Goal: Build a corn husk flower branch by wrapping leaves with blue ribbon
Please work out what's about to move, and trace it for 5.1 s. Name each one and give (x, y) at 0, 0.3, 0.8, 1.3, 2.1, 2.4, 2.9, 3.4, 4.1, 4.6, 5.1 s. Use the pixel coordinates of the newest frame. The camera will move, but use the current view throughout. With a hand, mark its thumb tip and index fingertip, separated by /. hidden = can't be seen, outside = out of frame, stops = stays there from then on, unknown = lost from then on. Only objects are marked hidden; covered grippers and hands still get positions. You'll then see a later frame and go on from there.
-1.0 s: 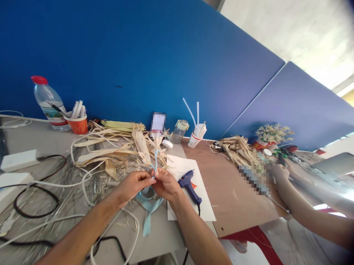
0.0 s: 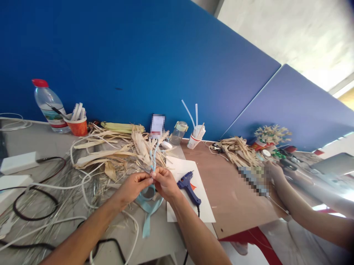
corn husk flower branch: (154, 158) (155, 158) (150, 160) (149, 162) (142, 166) (141, 167) (141, 165) (145, 165) (153, 163) (165, 158) (161, 159)
left hand: (156, 180)/(154, 185) (155, 178)/(154, 184) (149, 172)/(150, 171) (152, 174)/(150, 173) (140, 165)/(137, 163) (139, 169)/(139, 165) (140, 166)/(142, 168) (143, 171)/(143, 171) (144, 170)/(145, 165) (151, 178)/(155, 175) (154, 182)/(157, 175)
right hand: (152, 174)/(155, 177) (153, 171)/(153, 175) (150, 172)/(152, 177) (151, 173)/(154, 178) (146, 178)/(151, 183) (144, 182)/(147, 186) (147, 174)/(145, 177) (148, 175)/(148, 179) (155, 167)/(155, 172) (167, 162)/(167, 164) (162, 164)/(162, 166)

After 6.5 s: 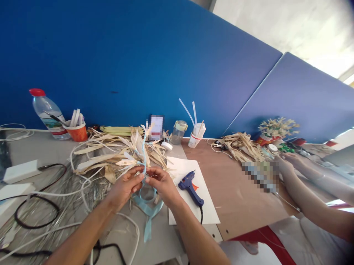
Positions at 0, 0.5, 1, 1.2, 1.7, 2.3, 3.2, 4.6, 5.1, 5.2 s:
corn husk flower branch: (144, 157) (146, 158) (143, 157) (142, 156) (137, 154) (153, 153) (144, 155) (131, 162) (145, 157) (146, 157)
right hand: (145, 180)/(145, 172) (147, 179)/(150, 180) (147, 180)/(151, 180) (146, 181)/(150, 180) (145, 179)/(146, 180) (149, 173)/(152, 172) (154, 174)/(157, 172) (145, 180)/(147, 179) (145, 184)/(148, 184) (145, 183)/(147, 183)

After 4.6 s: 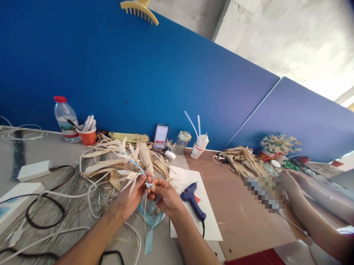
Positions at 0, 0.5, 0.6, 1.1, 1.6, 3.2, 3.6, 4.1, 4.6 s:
corn husk flower branch: (138, 169) (152, 165) (153, 164) (150, 163) (144, 163) (148, 166) (151, 166) (148, 166) (152, 167)
left hand: (149, 176)/(150, 176) (152, 179)/(151, 182) (152, 179)/(150, 182) (152, 178)/(148, 180) (149, 176)/(144, 179) (151, 180)/(150, 182) (152, 181)/(150, 182) (152, 181)/(147, 184) (152, 178)/(153, 180)
right hand: (151, 187)/(152, 187) (151, 191)/(153, 191) (151, 190)/(152, 191) (149, 189)/(151, 191) (149, 193)/(147, 193) (153, 187)/(153, 189) (153, 188)/(154, 191) (151, 189)/(150, 192) (156, 182)/(157, 186)

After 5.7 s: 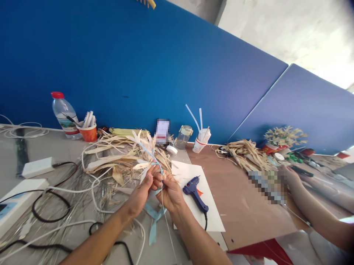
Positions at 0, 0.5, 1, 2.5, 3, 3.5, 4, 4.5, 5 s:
corn husk flower branch: (150, 157) (140, 160) (143, 160) (152, 157) (148, 161) (138, 161) (149, 157) (147, 158) (148, 161)
right hand: (163, 175)/(162, 178) (153, 181)/(153, 184) (153, 183)/(154, 186) (153, 183)/(152, 185) (156, 180)/(156, 182) (153, 184)/(154, 187) stops

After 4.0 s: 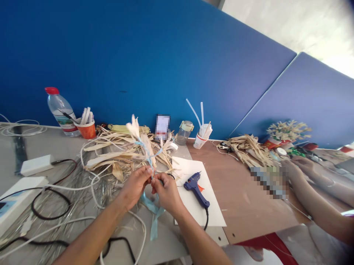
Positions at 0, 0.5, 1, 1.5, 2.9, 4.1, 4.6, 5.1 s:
corn husk flower branch: (148, 153) (147, 155) (147, 158) (139, 156) (151, 155) (150, 156) (143, 161) (147, 160)

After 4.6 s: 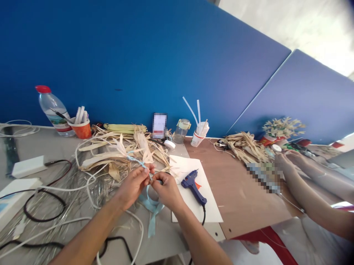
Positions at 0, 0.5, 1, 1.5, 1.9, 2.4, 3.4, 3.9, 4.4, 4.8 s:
corn husk flower branch: (139, 160) (144, 159) (150, 157) (149, 154) (148, 154) (147, 154) (132, 144) (135, 146) (133, 146) (137, 149)
light blue ribbon: (153, 207) (153, 207) (153, 206) (153, 205) (153, 206) (154, 206) (147, 202) stops
small corn husk leaf sprig: hidden hidden hidden hidden hidden hidden (167, 135) (162, 142) (156, 151) (150, 159)
left hand: (151, 169)/(153, 172) (150, 169)/(147, 178) (151, 173)/(149, 181) (150, 172)/(148, 179) (149, 172)/(146, 179) (149, 171)/(147, 176) (137, 163)/(136, 171) (139, 163)/(137, 172) (137, 163)/(137, 171) (141, 165)/(139, 172)
right hand: (154, 181)/(152, 184) (153, 182)/(152, 184) (152, 182)/(153, 183) (153, 176)/(156, 181) (153, 175)/(152, 178) (151, 179)/(151, 162) (171, 131)/(172, 131) unknown

